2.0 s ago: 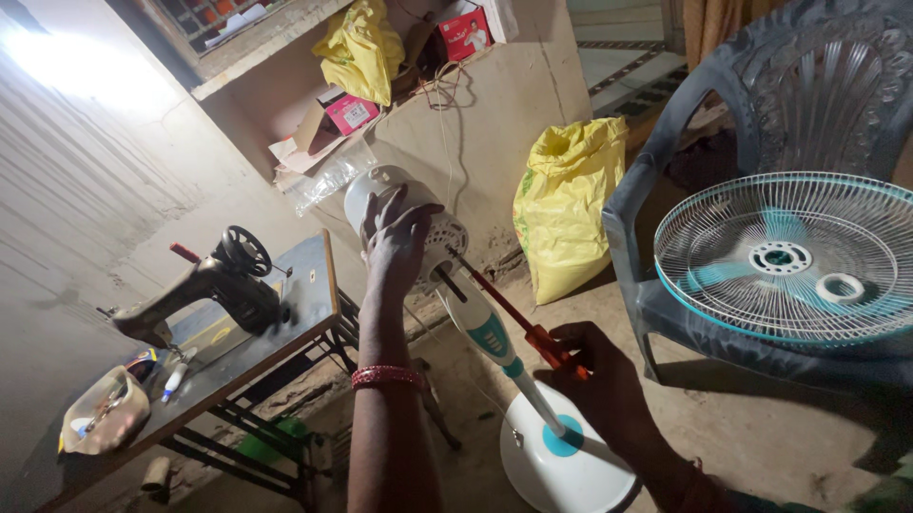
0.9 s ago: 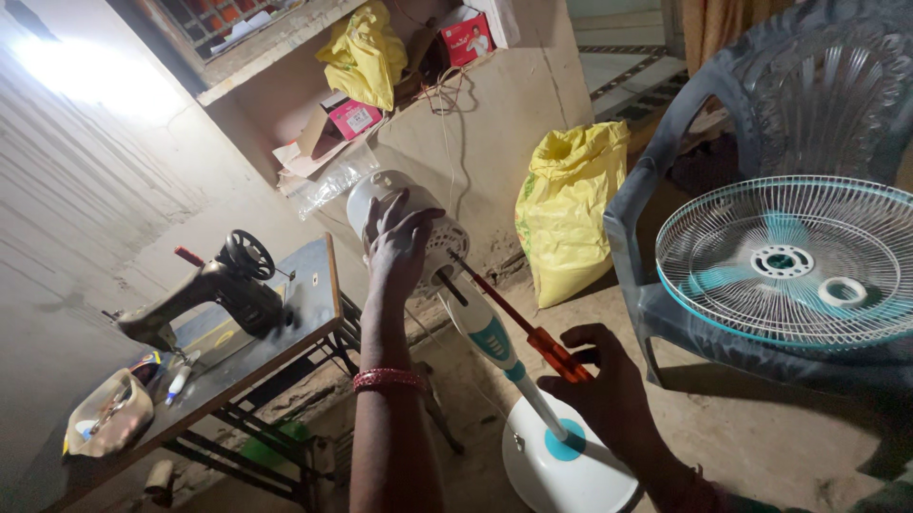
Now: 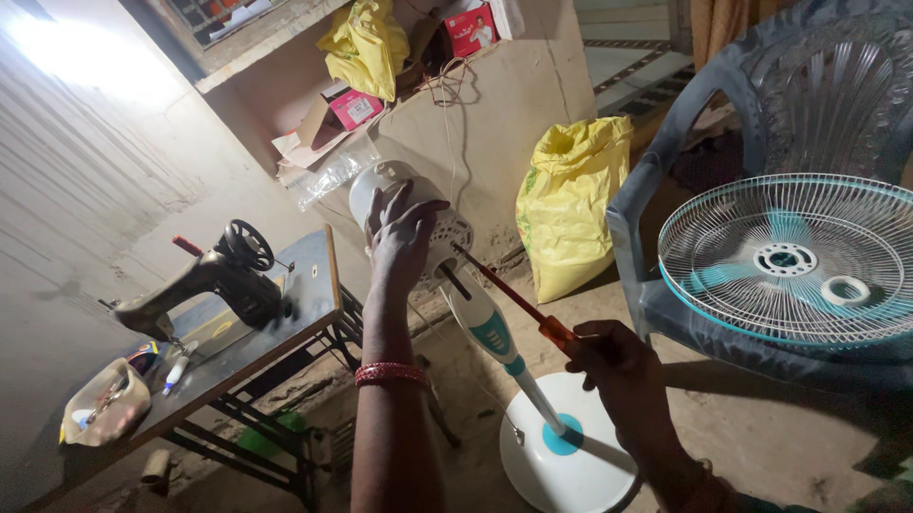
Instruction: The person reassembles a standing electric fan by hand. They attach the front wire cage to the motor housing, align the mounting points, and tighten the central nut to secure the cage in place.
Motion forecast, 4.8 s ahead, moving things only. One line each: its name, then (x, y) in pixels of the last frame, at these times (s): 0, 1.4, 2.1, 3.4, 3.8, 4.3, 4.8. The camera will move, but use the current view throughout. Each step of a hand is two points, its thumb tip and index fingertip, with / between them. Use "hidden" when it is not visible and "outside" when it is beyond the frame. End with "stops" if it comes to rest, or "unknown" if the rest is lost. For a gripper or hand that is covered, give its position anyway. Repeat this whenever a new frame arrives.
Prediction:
left hand: (432, 216)/(442, 205) (436, 218)/(444, 207) (439, 216)/(447, 206) (504, 327)/(523, 295) (528, 313)/(528, 293) (527, 308)/(530, 284) (511, 307)/(519, 280)
right hand: (575, 349)/(576, 334) (568, 361)/(576, 334) (573, 340)/(558, 345) (587, 333)/(562, 338) (567, 369)/(570, 342) (582, 333)/(566, 341) (584, 327)/(557, 338)

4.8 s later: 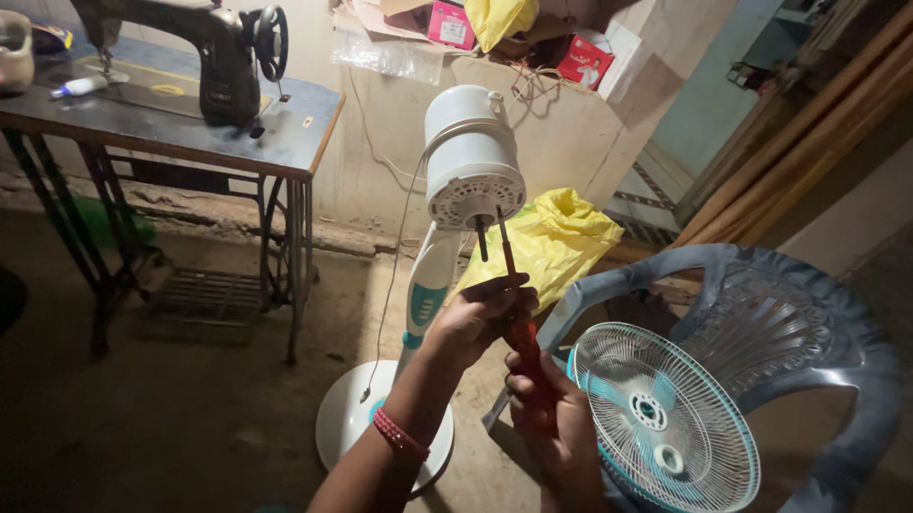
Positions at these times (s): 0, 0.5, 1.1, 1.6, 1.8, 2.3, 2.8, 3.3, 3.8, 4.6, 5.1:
red-handled screwdriver: (519, 316) (507, 312) (520, 318) (512, 323) (509, 317) (505, 318) (512, 318) (512, 317) (511, 314) (508, 314) (519, 338)
left hand: (507, 292)/(524, 277) (498, 282)/(513, 267) (501, 269)/(519, 258) (504, 276)/(512, 261) (499, 272)/(509, 257) (477, 233)/(488, 226) (477, 233)/(488, 229) (480, 233)/(490, 230) (480, 234)/(489, 230) (477, 238)/(483, 232) (481, 265)/(488, 247)
right hand: (551, 352)/(519, 344) (530, 349)/(500, 348) (538, 355)/(519, 338) (504, 354)/(501, 359) (514, 349)/(499, 350) (492, 355)/(504, 350) (525, 348)/(505, 341) (538, 351)/(501, 336) (537, 345)/(496, 329) (533, 339)/(490, 327) (543, 366)/(504, 352)

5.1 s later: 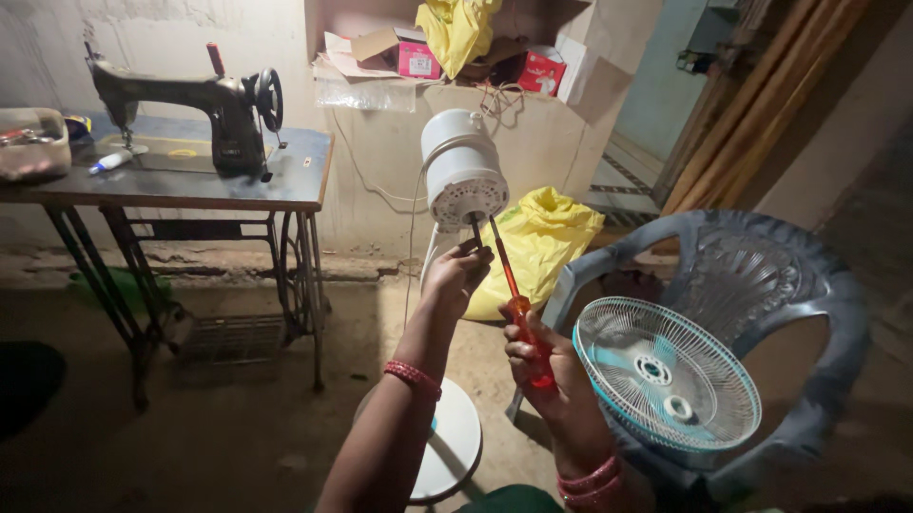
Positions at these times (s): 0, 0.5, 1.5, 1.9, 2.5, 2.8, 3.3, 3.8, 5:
red-handled screwdriver: (516, 299) (524, 375) (580, 422) (615, 426) (647, 393) (634, 375) (617, 384) (625, 405) hidden
white plastic ring nut: (679, 408) (679, 408) (679, 408) (679, 408) (679, 408) (679, 408) (679, 408) (673, 407) (647, 347)
left hand: (477, 256)/(480, 241) (484, 297)/(487, 275) (501, 304)/(510, 302) (548, 320)/(555, 317) (621, 367)/(621, 361) (625, 388)/(630, 386) (618, 404)/(618, 398) (623, 407)/(624, 414) (630, 351)/(635, 353)
right hand: (539, 317)/(506, 313) (539, 399)/(515, 389) (592, 464)/(579, 435) (611, 470)/(612, 445) (647, 418)/(640, 416) (634, 408)/(637, 395) (623, 402)/(624, 392) (647, 411)/(650, 404) (642, 362)/(657, 355)

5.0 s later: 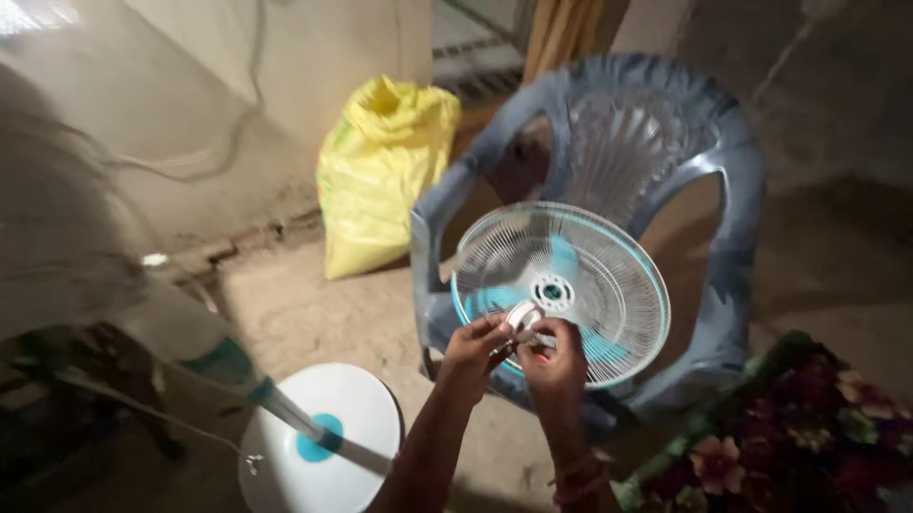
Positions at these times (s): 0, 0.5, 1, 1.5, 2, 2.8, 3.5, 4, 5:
white plastic ring nut: (524, 318) (374, 395) (187, 445) (151, 440) (170, 426) (174, 411) (104, 344) (109, 322) (190, 375)
left hand: (506, 325)/(514, 322) (356, 395)/(366, 363) (195, 428)/(203, 384) (164, 420)/(169, 381) (172, 416)/(176, 376) (173, 397)/(170, 369) (52, 287)/(2, 222) (41, 299)/(2, 235) (164, 370)/(165, 330)
right hand: (521, 342)/(536, 327) (356, 425)/(404, 364) (162, 474)/(225, 403) (118, 475)/(193, 400) (139, 455)/(211, 384) (142, 440)/(210, 381) (99, 355)/(169, 289) (94, 337)/(174, 283) (170, 384)/(243, 318)

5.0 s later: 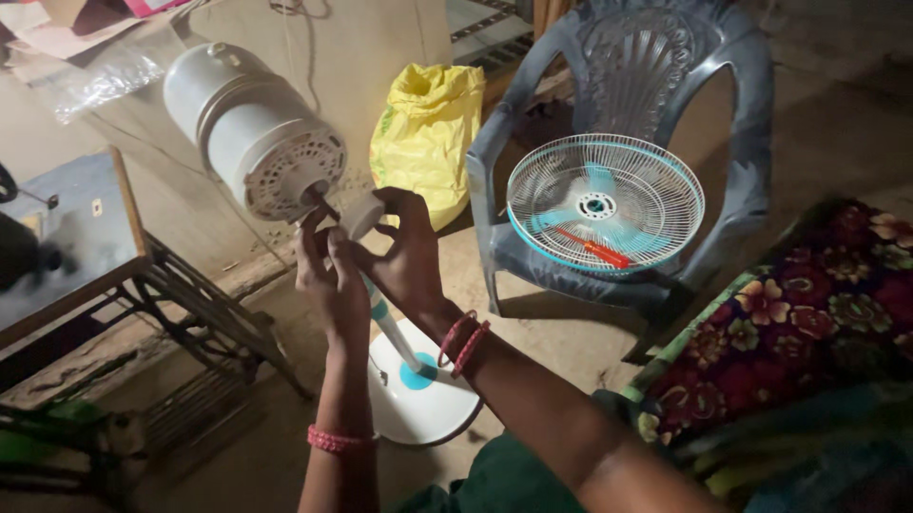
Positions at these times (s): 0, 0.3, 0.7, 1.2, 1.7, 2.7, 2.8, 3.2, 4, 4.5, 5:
red-handled screwdriver: (589, 247) (589, 247) (589, 247) (589, 247) (581, 250) (611, 221) (620, 213) (678, 191) (631, 236) (623, 227) (623, 227)
white plastic ring nut: (362, 217) (402, 213) (483, 216) (540, 244) (561, 293) (581, 285) (580, 280) (570, 280) (560, 283) (554, 287) (488, 320)
white wire fan cage: (596, 205) (596, 205) (596, 205) (596, 205) (596, 205) (589, 201) (589, 200) (586, 192) (601, 156) (622, 147) (610, 140)
left hand: (336, 234)/(331, 210) (391, 227)/(388, 209) (473, 224)/(469, 209) (529, 239)/(533, 243) (552, 260)/(560, 278) (566, 261)/(574, 273) (569, 258)/(571, 272) (558, 259)/(561, 261) (552, 254)/(547, 241) (543, 258)/(540, 238) (476, 276)/(474, 248)
right hand: (342, 242)/(379, 191) (390, 240)/(419, 197) (474, 242)/(499, 205) (561, 247)/(566, 226) (592, 263)/(600, 248) (617, 251)/(625, 235) (624, 242)/(635, 227) (673, 229)/(693, 212) (647, 255)/(652, 249) (776, 212)/(757, 202) (747, 251)/(749, 236)

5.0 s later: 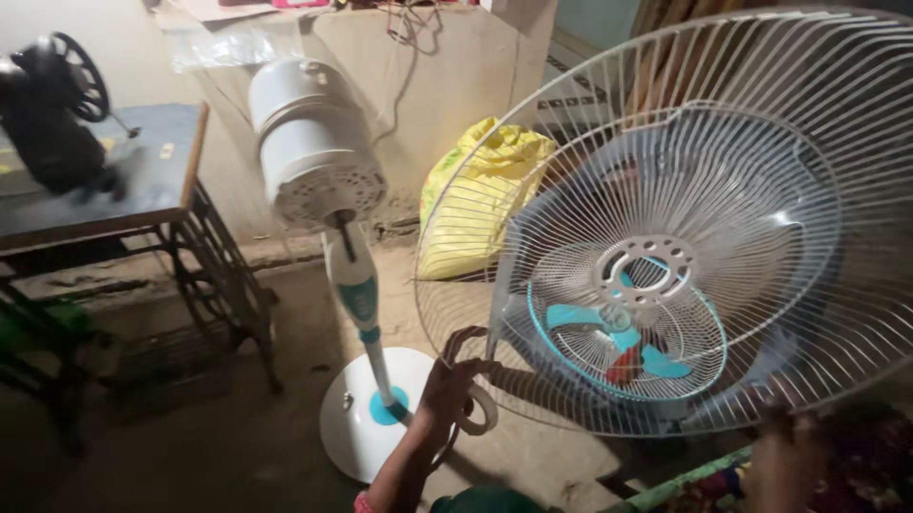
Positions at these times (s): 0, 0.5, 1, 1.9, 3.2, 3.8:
white plastic ring nut: (475, 410) (278, 436) (245, 388) (237, 360) (244, 373) (185, 345)
white wire fan cage: (643, 271) (437, 273) (376, 241) (372, 220) (362, 225) (357, 222)
left hand: (476, 363)/(483, 334) (254, 383)/(268, 362) (222, 351)/(224, 324) (208, 315)/(217, 300) (212, 331)/(222, 317) (148, 298)/(153, 301)
right hand: (768, 424)/(774, 408) (585, 330)/(583, 321) (520, 283)/(522, 288) (501, 263)/(496, 265) (508, 232)/(536, 219) (509, 234)/(517, 235)

